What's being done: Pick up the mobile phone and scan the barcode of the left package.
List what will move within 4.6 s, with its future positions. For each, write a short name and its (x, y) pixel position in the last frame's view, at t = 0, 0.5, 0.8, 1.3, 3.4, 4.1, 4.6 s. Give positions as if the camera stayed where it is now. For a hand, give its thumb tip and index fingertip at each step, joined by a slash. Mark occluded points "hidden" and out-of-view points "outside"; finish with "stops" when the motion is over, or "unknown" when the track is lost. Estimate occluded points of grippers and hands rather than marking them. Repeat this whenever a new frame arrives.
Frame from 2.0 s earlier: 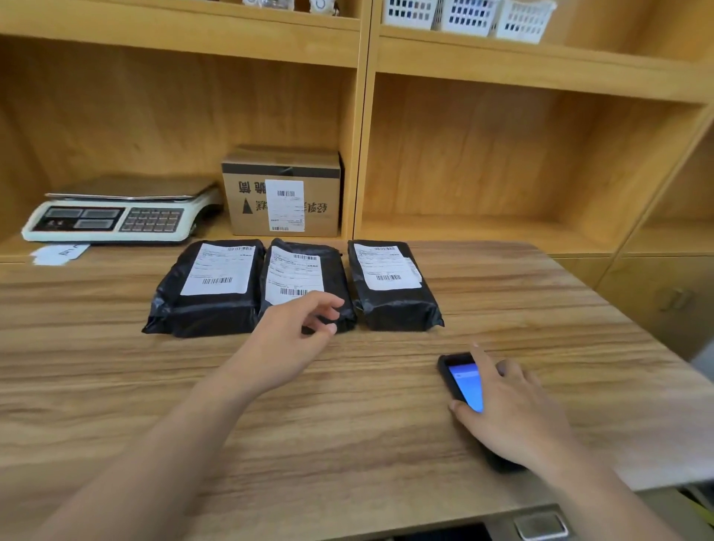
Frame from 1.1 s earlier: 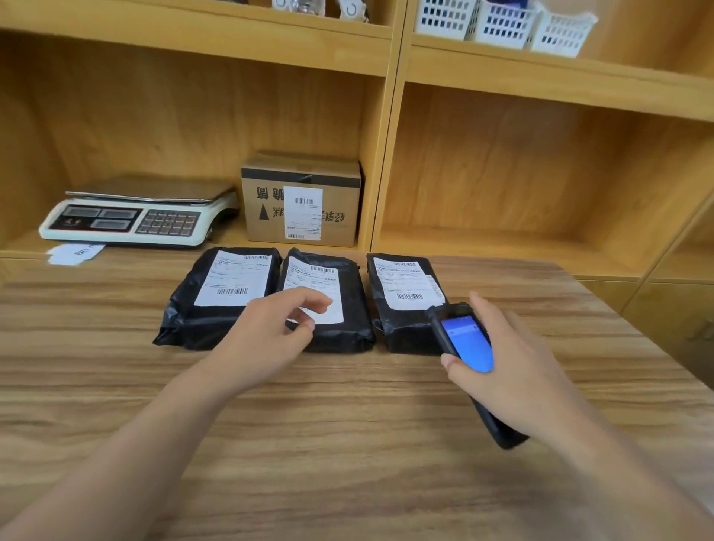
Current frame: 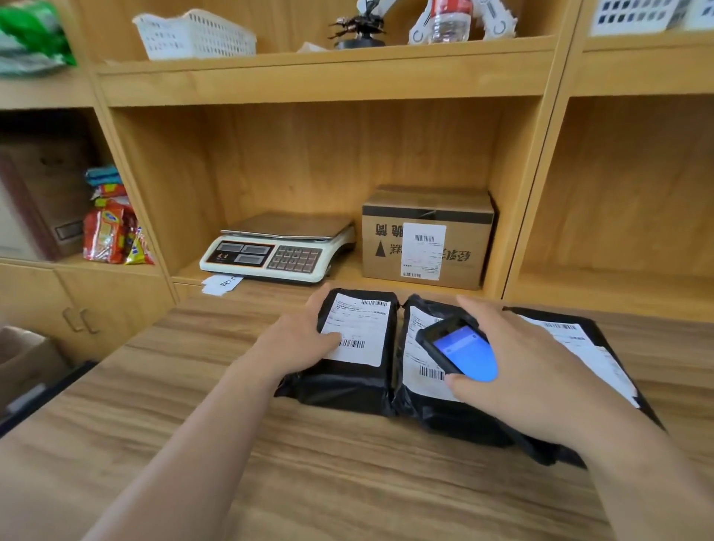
black mobile phone: (477, 363) (470, 366) (471, 370) (468, 373) hidden (490, 353) (509, 345)
black package with white label: (346, 348) (345, 348) (344, 350) (344, 353) hidden (337, 341) (339, 363)
left hand: (337, 335)/(328, 280) (342, 313)/(338, 334) (341, 325)/(336, 335) (332, 320)/(331, 321) unknown

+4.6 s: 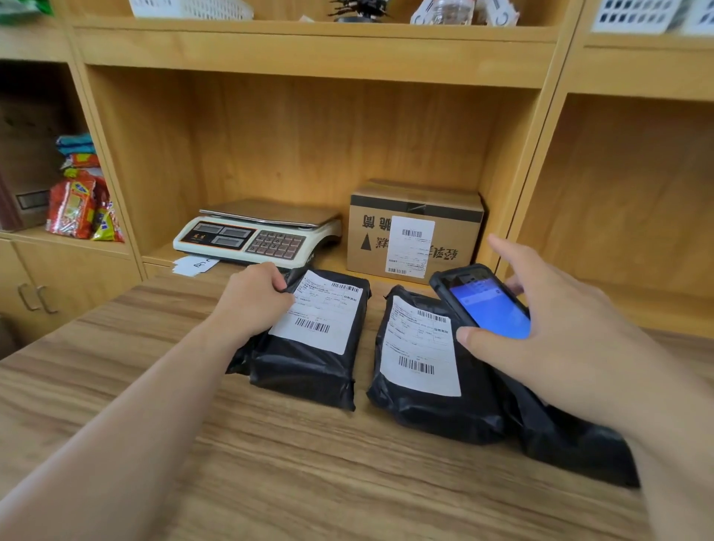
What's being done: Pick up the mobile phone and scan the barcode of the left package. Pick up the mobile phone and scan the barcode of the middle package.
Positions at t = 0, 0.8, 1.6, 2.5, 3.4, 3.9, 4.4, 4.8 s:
black mobile phone: (502, 320) (517, 313) (540, 309) (534, 310) (526, 312) (511, 326) (503, 335) (508, 334)
black package with white label: (309, 332) (349, 344) stops
black package with white label: (430, 363) (430, 363) (430, 363) (417, 285) (424, 215) (424, 194) (419, 196) (416, 196)
left hand: (287, 294)/(283, 293) (308, 284)/(303, 269) (397, 315)/(410, 303) (386, 271)/(400, 241) (373, 240)/(389, 184) (368, 227)/(381, 164) stops
right hand: (456, 336)/(487, 231) (472, 326)/(503, 223) (491, 322)/(522, 220) (487, 324)/(519, 220) (480, 328)/(509, 219) (467, 340)/(489, 225) (460, 350)/(474, 236) (466, 349)/(476, 241)

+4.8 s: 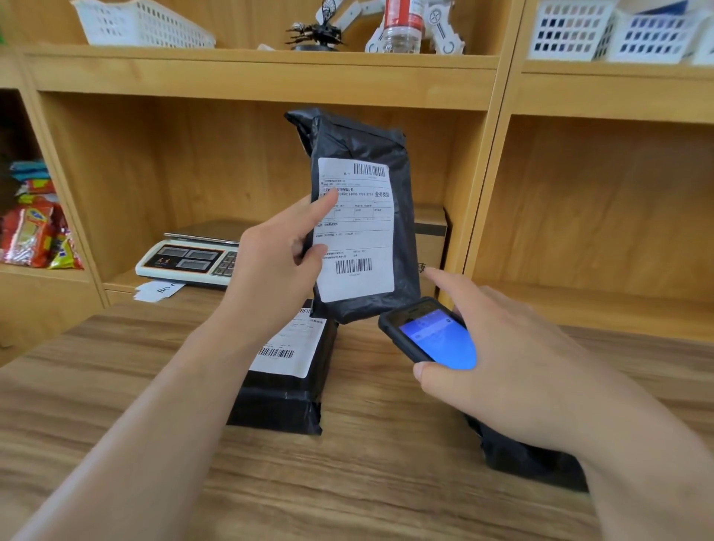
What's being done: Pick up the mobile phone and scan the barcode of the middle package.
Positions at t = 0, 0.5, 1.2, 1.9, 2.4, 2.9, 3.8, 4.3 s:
black mobile phone: (452, 349) (455, 343) (489, 322) (499, 321) (500, 323) (500, 323) (500, 324) (517, 321)
black package with white label: (360, 218) (356, 222) (378, 287) (388, 342) (387, 360) (388, 368) stops
left hand: (318, 247)/(327, 190) (319, 246)/(320, 185) (322, 282)/(345, 233) (334, 328)/(356, 289) (339, 342)/(362, 307) (341, 348)/(376, 315) (358, 334)/(365, 301) (389, 310)/(400, 255)
right hand: (413, 367)/(420, 259) (410, 364)/(431, 251) (441, 340)/(468, 229) (448, 333)/(478, 226) (449, 335)/(477, 228) (446, 335)/(474, 228) (449, 337)/(475, 227) (463, 338)/(494, 226)

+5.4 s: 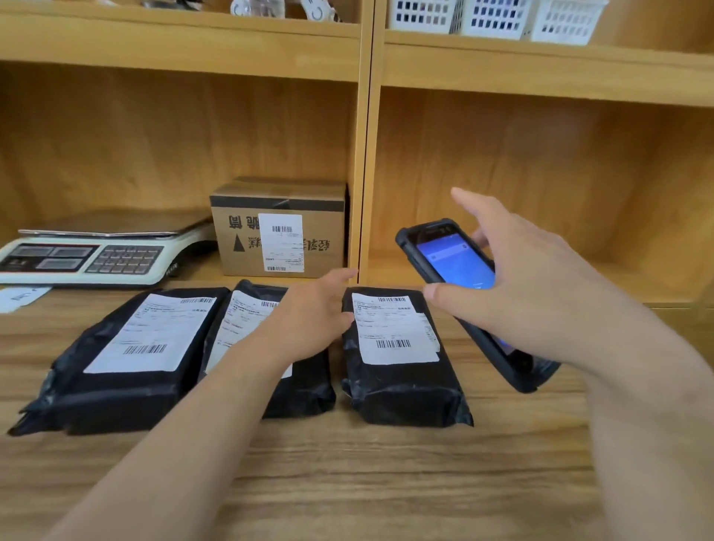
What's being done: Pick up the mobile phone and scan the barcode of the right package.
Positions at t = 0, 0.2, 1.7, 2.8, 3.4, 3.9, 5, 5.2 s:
black mobile phone: (473, 286) (473, 286) (476, 295) (470, 287) (450, 292) (433, 308) (447, 290) (453, 284)
black package with white label: (402, 355) (402, 355) (387, 327) (364, 238) (351, 201) (342, 190) (349, 213) (349, 217)
left hand: (351, 310)/(357, 264) (355, 318)/(360, 272) (355, 314)/(354, 285) (339, 251)/(324, 200) (327, 245)/(313, 175) (318, 242)/(306, 170) (321, 252)/(309, 187) (325, 252)/(310, 189)
right hand: (426, 288)/(452, 187) (425, 292)/(450, 195) (433, 301)/(451, 212) (424, 295)/(448, 195) (407, 305)/(428, 203) (396, 321)/(405, 218) (403, 301)/(426, 195) (412, 292)/(437, 185)

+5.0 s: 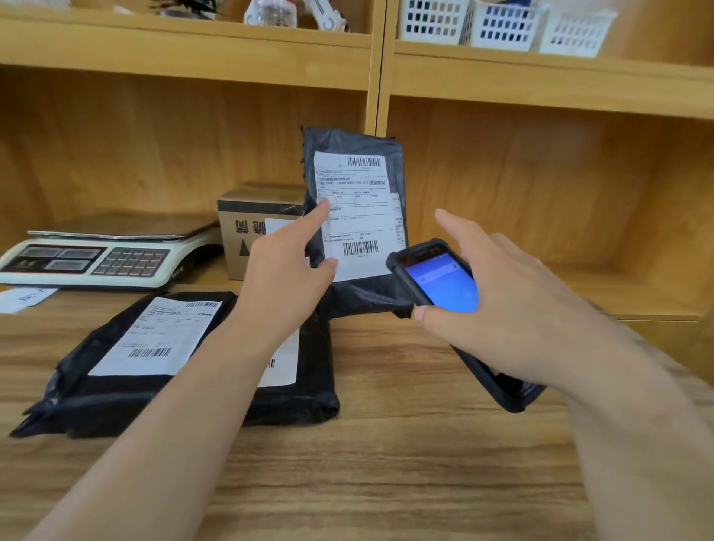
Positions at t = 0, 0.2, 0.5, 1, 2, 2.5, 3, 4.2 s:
black mobile phone: (457, 299) (463, 294) (465, 291) (467, 293) (466, 300) (465, 300) (457, 305) (510, 507)
black package with white label: (359, 221) (359, 224) (375, 250) (380, 300) (393, 352) (392, 359) stops
left hand: (329, 259)/(318, 194) (333, 259)/(319, 196) (345, 273)/(335, 217) (345, 308)/(341, 268) (361, 343)/(358, 311) (359, 356)/(358, 314) (356, 315)/(355, 264) (352, 410)/(372, 330)
right hand: (413, 310)/(436, 204) (422, 300)/(448, 194) (421, 298)/(448, 191) (424, 300)/(452, 195) (421, 306)/(448, 205) (420, 308)/(446, 205) (415, 312)/(438, 215) (453, 499)/(489, 373)

